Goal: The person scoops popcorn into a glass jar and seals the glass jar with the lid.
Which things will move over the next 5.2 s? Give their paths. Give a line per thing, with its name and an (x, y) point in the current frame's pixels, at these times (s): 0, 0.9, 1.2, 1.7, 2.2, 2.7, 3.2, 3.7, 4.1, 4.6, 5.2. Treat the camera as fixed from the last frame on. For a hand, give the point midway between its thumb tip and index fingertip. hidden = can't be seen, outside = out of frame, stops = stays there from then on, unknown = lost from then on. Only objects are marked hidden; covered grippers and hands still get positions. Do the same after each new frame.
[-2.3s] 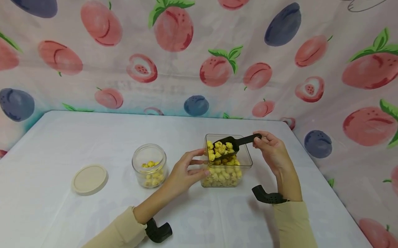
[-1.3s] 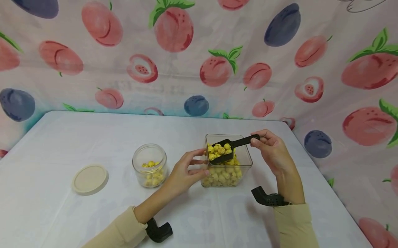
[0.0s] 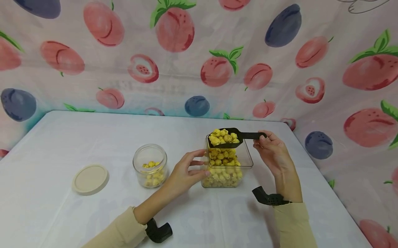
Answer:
black plastic scoop: (237, 137) (231, 131) (226, 132) (214, 132) (205, 134) (196, 140) (190, 147) (187, 148) (186, 148) (183, 148) (182, 150)
left hand: (208, 160) (195, 150) (184, 143) (166, 139) (151, 146) (144, 153) (145, 157) stops
right hand: (260, 135) (258, 130) (253, 130) (241, 130) (232, 133) (224, 137) (218, 143) (214, 145) (211, 145) stops

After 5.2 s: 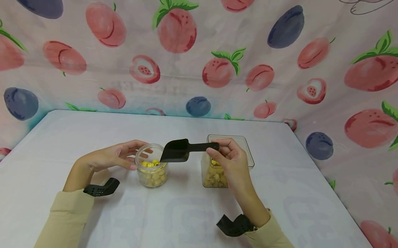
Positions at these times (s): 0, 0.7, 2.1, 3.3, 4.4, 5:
black plastic scoop: (185, 149) (195, 143) (241, 125) (247, 144) (238, 153) (238, 152)
left hand: (146, 156) (145, 156) (184, 141) (207, 160) unknown
right hand: (211, 146) (224, 139) (273, 122) (264, 123) (237, 136) (246, 133)

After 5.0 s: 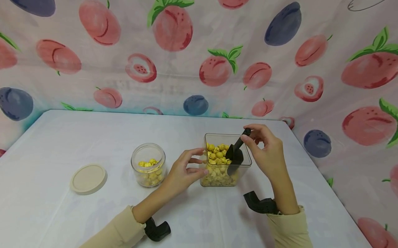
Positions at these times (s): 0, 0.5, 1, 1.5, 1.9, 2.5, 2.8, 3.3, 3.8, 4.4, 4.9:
black plastic scoop: (236, 152) (235, 153) (235, 153) (234, 150) (229, 153) (226, 152) (227, 151) (226, 148) (228, 146) (229, 140) (229, 139)

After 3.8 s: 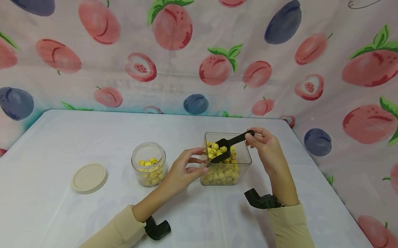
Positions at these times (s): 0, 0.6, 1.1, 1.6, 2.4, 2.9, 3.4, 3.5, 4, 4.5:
black plastic scoop: (228, 145) (229, 139) (229, 138) (230, 138) (233, 135) (234, 132) (232, 129) (232, 128) (228, 128) (222, 129)
right hand: (246, 133) (251, 131) (251, 131) (252, 132) (256, 132) (257, 129) (258, 127) (257, 127) (255, 126) (250, 127)

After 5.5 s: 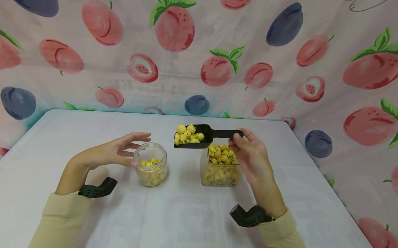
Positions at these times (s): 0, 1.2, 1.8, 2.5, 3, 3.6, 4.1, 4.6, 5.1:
black plastic scoop: (208, 135) (188, 145) (187, 147) (185, 148) (184, 148) (185, 148) (192, 143) (201, 138) (210, 134)
right hand: (237, 132) (218, 143) (214, 146) (212, 147) (212, 147) (214, 146) (222, 140) (232, 136) (242, 131)

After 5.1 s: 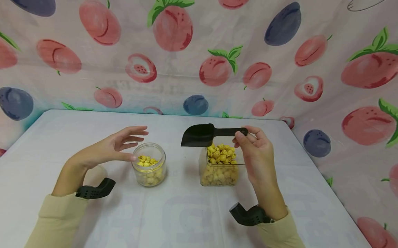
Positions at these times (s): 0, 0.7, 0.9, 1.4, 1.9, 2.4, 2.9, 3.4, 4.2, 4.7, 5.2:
black plastic scoop: (209, 134) (231, 128) (237, 128) (246, 133) (246, 138) (243, 141) (237, 143) (239, 143) (237, 144) (231, 149) (239, 147)
left hand: (144, 143) (173, 140) (184, 145) (200, 153) (205, 158) stops
right hand: (241, 131) (263, 124) (270, 123) (274, 121) (267, 124) (257, 127) (247, 131) (252, 129) (250, 130) (245, 132) (250, 129)

